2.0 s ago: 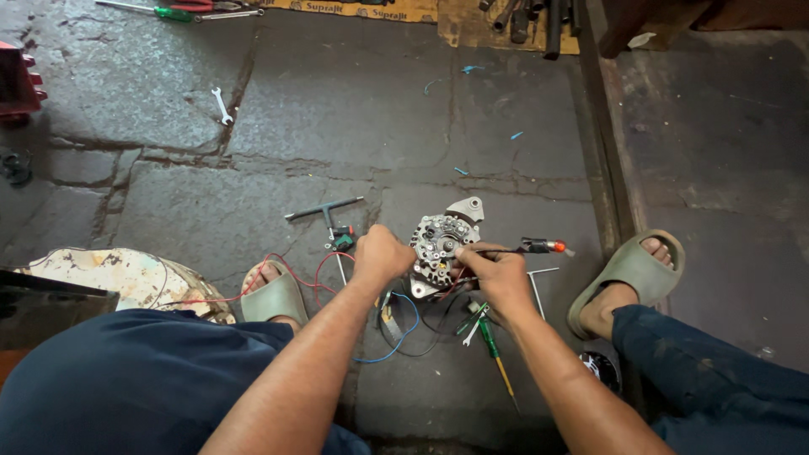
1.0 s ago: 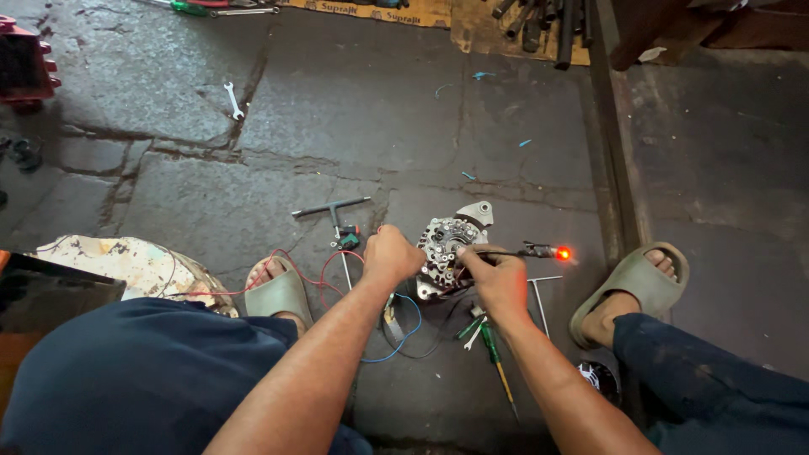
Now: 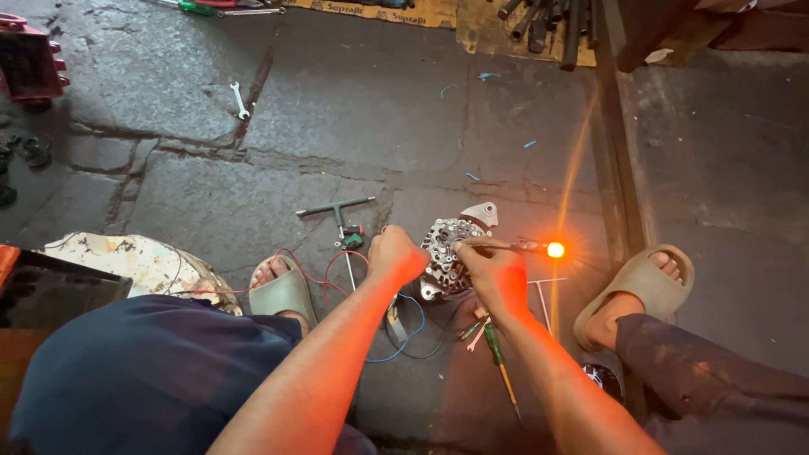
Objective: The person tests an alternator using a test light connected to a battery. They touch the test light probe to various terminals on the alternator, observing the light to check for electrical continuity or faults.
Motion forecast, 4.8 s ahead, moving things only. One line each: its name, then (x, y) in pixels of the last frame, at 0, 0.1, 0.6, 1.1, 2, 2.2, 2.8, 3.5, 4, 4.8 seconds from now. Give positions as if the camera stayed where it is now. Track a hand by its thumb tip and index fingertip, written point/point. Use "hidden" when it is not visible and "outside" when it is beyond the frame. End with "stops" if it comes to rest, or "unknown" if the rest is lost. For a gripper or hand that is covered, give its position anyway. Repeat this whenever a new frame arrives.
test light with orange bulb: (527, 245) (529, 245) (534, 239) (550, 235) (543, 224) (541, 222) (555, 226) (567, 224) (564, 227) (566, 234)
right hand: (460, 245)/(461, 244) (461, 245)/(461, 245) (461, 238)/(458, 240) (476, 227)/(473, 231) (473, 229)/(472, 232) (475, 230)/(474, 231) (483, 229)/(479, 233) (493, 231)/(489, 235) stops

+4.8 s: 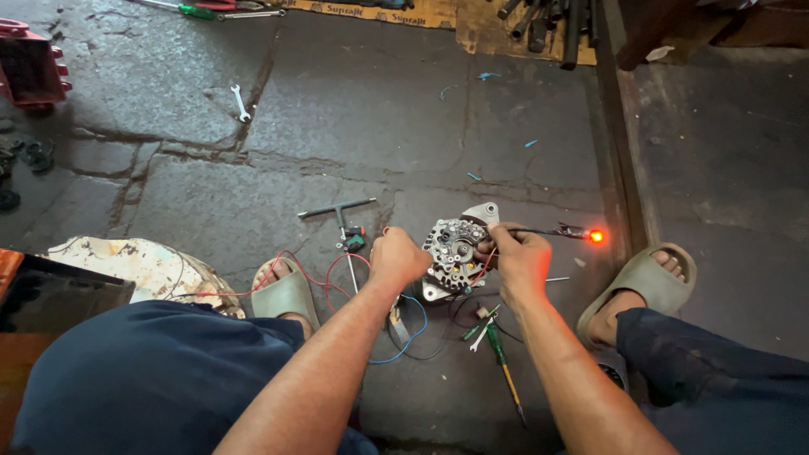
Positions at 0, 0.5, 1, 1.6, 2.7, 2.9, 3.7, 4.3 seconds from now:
test light with orange bulb: (568, 231) (558, 231) (553, 231) (545, 230) (532, 226) stops
right hand: (495, 225)/(491, 229) (488, 221)/(485, 223) (482, 221)/(478, 226) (474, 224)/(472, 226) (468, 222)/(466, 227) stops

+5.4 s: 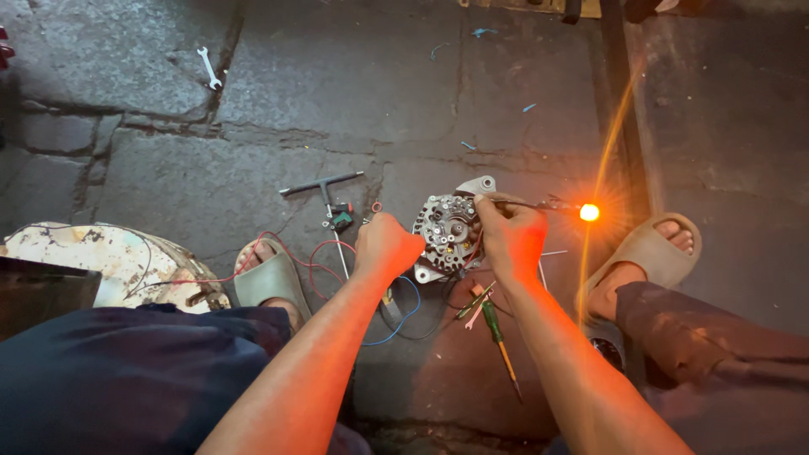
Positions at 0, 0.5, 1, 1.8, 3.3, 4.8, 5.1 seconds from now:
test light with orange bulb: (555, 205) (514, 199) (505, 197) (532, 199) (659, 266) (631, 238) (631, 241)
red test lead wire: (317, 250) (313, 253) (312, 252) (313, 254) (343, 303) (346, 274) (345, 274)
left hand: (410, 239)/(396, 239) (410, 238)/(394, 236) (409, 240)/(395, 238) (409, 241)/(392, 236) (457, 265)/(451, 260) (437, 243)/(431, 240) (439, 243)/(433, 242)
right hand: (484, 200)/(479, 202) (443, 234)/(447, 236) (443, 234)/(445, 234) (454, 227)/(454, 230) (556, 291)/(558, 282) (534, 263)/(540, 256) (533, 268)/(539, 259)

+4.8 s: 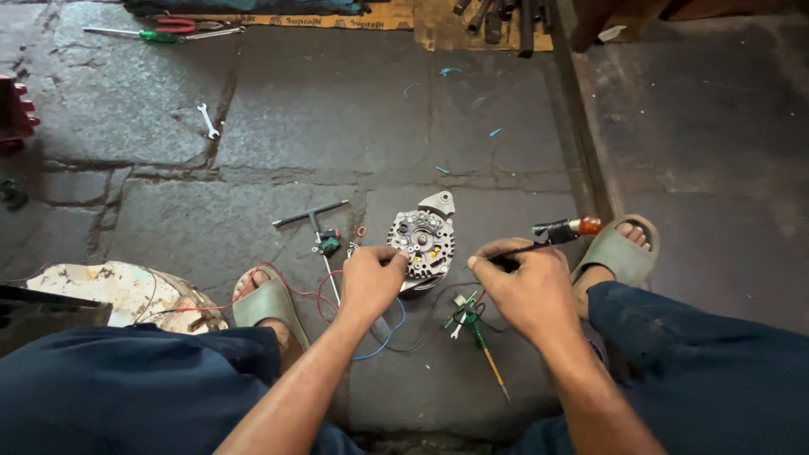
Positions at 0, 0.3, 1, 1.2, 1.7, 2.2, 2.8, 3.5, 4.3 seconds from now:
test light with orange bulb: (556, 231) (556, 234) (554, 232) (529, 232) (502, 237) (494, 239) (492, 234) (528, 243) (531, 245)
red test lead wire: (321, 287) (320, 287) (312, 284) (296, 285) (301, 279) (298, 282) (299, 282) (312, 284) (311, 286)
left hand: (402, 253)/(399, 252) (404, 254)/(401, 254) (383, 244)/(378, 244) (373, 249)/(368, 258) (387, 254)/(379, 257) (386, 253)/(378, 252) (386, 253)/(377, 254) (404, 257)/(400, 255) (402, 256)/(398, 256)
right hand: (476, 260)/(484, 255) (474, 264)/(483, 258) (463, 257)/(467, 256) (450, 256)/(447, 257) (428, 255)/(427, 255) (428, 255)/(426, 260) (424, 252)/(423, 256) (457, 248)/(454, 250) (465, 246)/(469, 252)

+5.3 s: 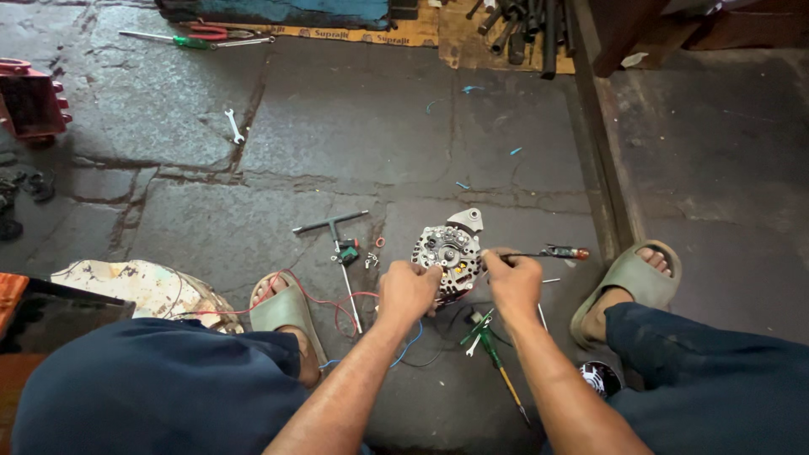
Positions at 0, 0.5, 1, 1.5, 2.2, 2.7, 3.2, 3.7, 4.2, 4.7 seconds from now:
test light with orange bulb: (556, 252) (525, 248) (525, 247) (523, 246) (519, 245) (518, 245) (517, 244) (517, 244) (516, 245) (519, 254)
red test lead wire: (335, 303) (335, 303) (336, 302) (325, 288) stops
left hand: (437, 268)/(432, 290) (436, 267)/(435, 290) (438, 267)/(433, 290) (403, 250)/(397, 260) (412, 267)/(398, 275) (412, 266)/(400, 280) (409, 266)/(399, 276) (408, 267)/(399, 276) (409, 266)/(403, 273) (409, 267)/(399, 278)
right hand: (487, 253)/(487, 259) (460, 256)/(461, 259) (461, 260)/(463, 261) (458, 259)/(463, 261) (455, 258)/(458, 262) (454, 257)/(456, 260) (454, 257)/(457, 261) (454, 258)/(458, 260) (453, 257)/(455, 262) (451, 267)/(449, 267)

